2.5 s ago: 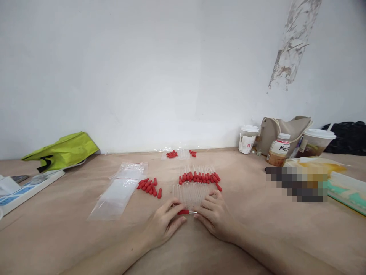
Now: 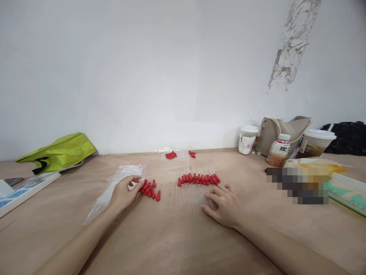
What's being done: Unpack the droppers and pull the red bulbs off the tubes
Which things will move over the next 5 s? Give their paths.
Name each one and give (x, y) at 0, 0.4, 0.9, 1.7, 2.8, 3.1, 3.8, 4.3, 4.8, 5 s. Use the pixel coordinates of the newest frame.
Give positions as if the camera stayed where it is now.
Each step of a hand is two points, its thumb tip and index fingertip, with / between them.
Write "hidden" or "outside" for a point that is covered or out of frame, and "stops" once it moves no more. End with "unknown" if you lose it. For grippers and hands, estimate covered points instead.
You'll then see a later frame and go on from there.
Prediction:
red rubber bulb: (180, 183) (180, 183) (180, 180) (178, 203) (183, 217) (167, 191) (149, 183) hidden hidden hidden
clear dropper tube: hidden hidden hidden (197, 205) (194, 217) (203, 195) hidden hidden hidden hidden
left hand: (143, 181)/(142, 180) (159, 183)/(158, 185) (181, 183)/(176, 187) (172, 206)/(173, 205) (179, 217)/(180, 221) (162, 194)/(167, 190) (152, 185)/(149, 184) (155, 188)/(153, 190) (176, 182)/(173, 184) (185, 179)/(180, 181)
right hand: (204, 204)/(207, 200) (208, 197)/(209, 197) (223, 181)/(220, 191) (201, 206)/(197, 192) (201, 216)/(201, 218) (211, 197)/(206, 197) (205, 201)/(208, 195) (205, 208)/(207, 196) (219, 188)/(222, 194) (218, 194)/(222, 200)

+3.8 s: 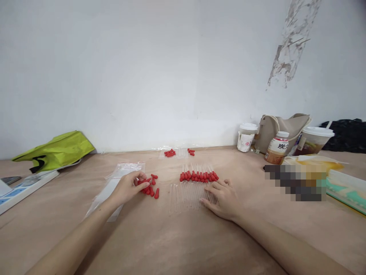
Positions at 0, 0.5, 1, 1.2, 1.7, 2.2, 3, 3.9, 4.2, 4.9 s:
red rubber bulb: (181, 178) (181, 178) (181, 178) (182, 176) (183, 176) (171, 205) (180, 217) (138, 174) (142, 180) hidden
clear dropper tube: hidden hidden hidden hidden hidden (189, 194) (191, 215) (212, 194) hidden hidden
left hand: (150, 183)/(147, 182) (153, 186)/(151, 188) (175, 180)/(172, 181) (184, 176)/(179, 179) (183, 175)/(179, 179) (168, 205)/(168, 207) (179, 216)/(180, 215) (139, 176)/(136, 172) (144, 180)/(141, 180) (167, 178)/(166, 181)
right hand: (203, 199)/(206, 192) (203, 205)/(206, 193) (217, 186)/(221, 192) (216, 192)/(220, 197) (213, 191)/(217, 197) (205, 201)/(203, 184) (199, 215)/(196, 217) (216, 189)/(211, 189) (212, 193)/(210, 191) (215, 187)/(215, 188)

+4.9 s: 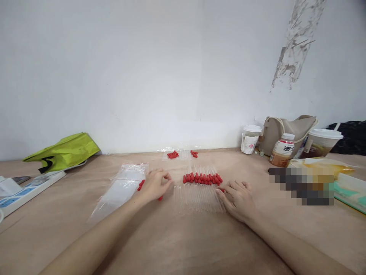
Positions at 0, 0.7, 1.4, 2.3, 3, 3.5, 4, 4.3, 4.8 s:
red rubber bulb: (185, 180) (183, 192) (180, 208) (171, 209) (143, 173) hidden hidden hidden hidden
clear dropper tube: hidden hidden (197, 206) (205, 208) (185, 195) hidden hidden hidden hidden
red rubber bulb: hidden hidden (183, 177) (183, 177) (183, 177) (183, 177) (183, 177) (183, 177) (177, 172)
left hand: (170, 180)/(169, 182) (181, 174)/(177, 182) (175, 210)/(177, 210) (173, 212)/(175, 215) (142, 173)/(139, 170) unknown
right hand: (219, 190)/(219, 190) (222, 187)/(221, 190) (202, 209)/(197, 202) (211, 208)/(210, 214) (187, 192)/(186, 195) (179, 212)/(183, 199) (212, 194)/(211, 196) (217, 192)/(217, 197) (218, 192)/(214, 194)

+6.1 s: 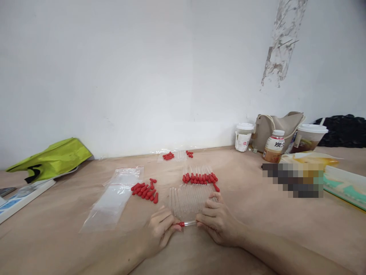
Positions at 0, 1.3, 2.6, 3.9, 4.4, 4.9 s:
red rubber bulb: (184, 179) (184, 179) (184, 179) (180, 212) (165, 209) (134, 172)
clear dropper tube: hidden hidden hidden (192, 211) (202, 202) (208, 197)
right hand: (200, 220)/(201, 224) (207, 197)/(209, 193) (214, 189)/(216, 196) (198, 210)/(197, 211) (208, 200)/(206, 203) (211, 190)/(207, 192)

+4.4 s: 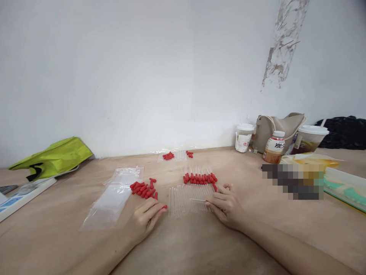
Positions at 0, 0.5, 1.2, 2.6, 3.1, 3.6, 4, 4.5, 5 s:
red rubber bulb: (164, 207) (133, 171) (135, 179) hidden hidden hidden hidden hidden hidden
clear dropper tube: (201, 201) (207, 196) hidden hidden hidden hidden hidden hidden hidden
red rubber bulb: hidden hidden hidden hidden hidden hidden (188, 178) (186, 174) (177, 192)
left hand: (162, 207)/(168, 205) (134, 172)/(133, 169) (137, 179)/(133, 180) (192, 179)/(184, 179) (191, 181)/(185, 179) (198, 176)/(189, 169) (192, 169)/(183, 174) (190, 172)/(184, 181) (178, 194)/(172, 198)
right hand: (207, 200)/(205, 202) (210, 190)/(206, 191) (204, 204)/(204, 198) (219, 217)/(229, 203) (218, 211)/(225, 201) (210, 217)/(219, 202) (212, 214)/(220, 200) (213, 213)/(221, 200) (210, 195)/(211, 182)

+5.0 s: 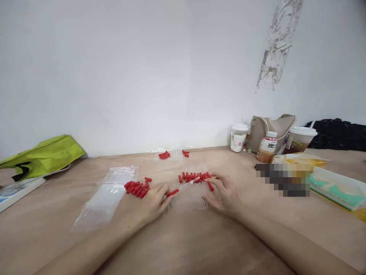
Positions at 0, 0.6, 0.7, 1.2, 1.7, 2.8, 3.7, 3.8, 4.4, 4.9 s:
red rubber bulb: (173, 192) (180, 203) (180, 204) (181, 212) (181, 218) (132, 169) (133, 175) (135, 174) (136, 180) hidden
clear dropper tube: (190, 183) (193, 202) (192, 203) (191, 211) (190, 216) (205, 191) hidden hidden hidden hidden
left hand: (173, 194)/(168, 199) (176, 206)/(173, 210) (177, 207)/(177, 206) (180, 213)/(181, 212) (178, 218)/(177, 220) (133, 173)/(130, 167) (132, 175)/(128, 173) (133, 173)/(130, 172) (139, 178)/(138, 179) (169, 176)/(166, 178)
right hand: (205, 194)/(206, 181) (193, 203)/(189, 198) (193, 203)/(189, 202) (193, 209)/(192, 211) (195, 215)/(195, 218) (208, 187)/(205, 190) (201, 197)/(202, 190) (201, 197)/(202, 190) (203, 196)/(202, 189) (206, 191)/(204, 189)

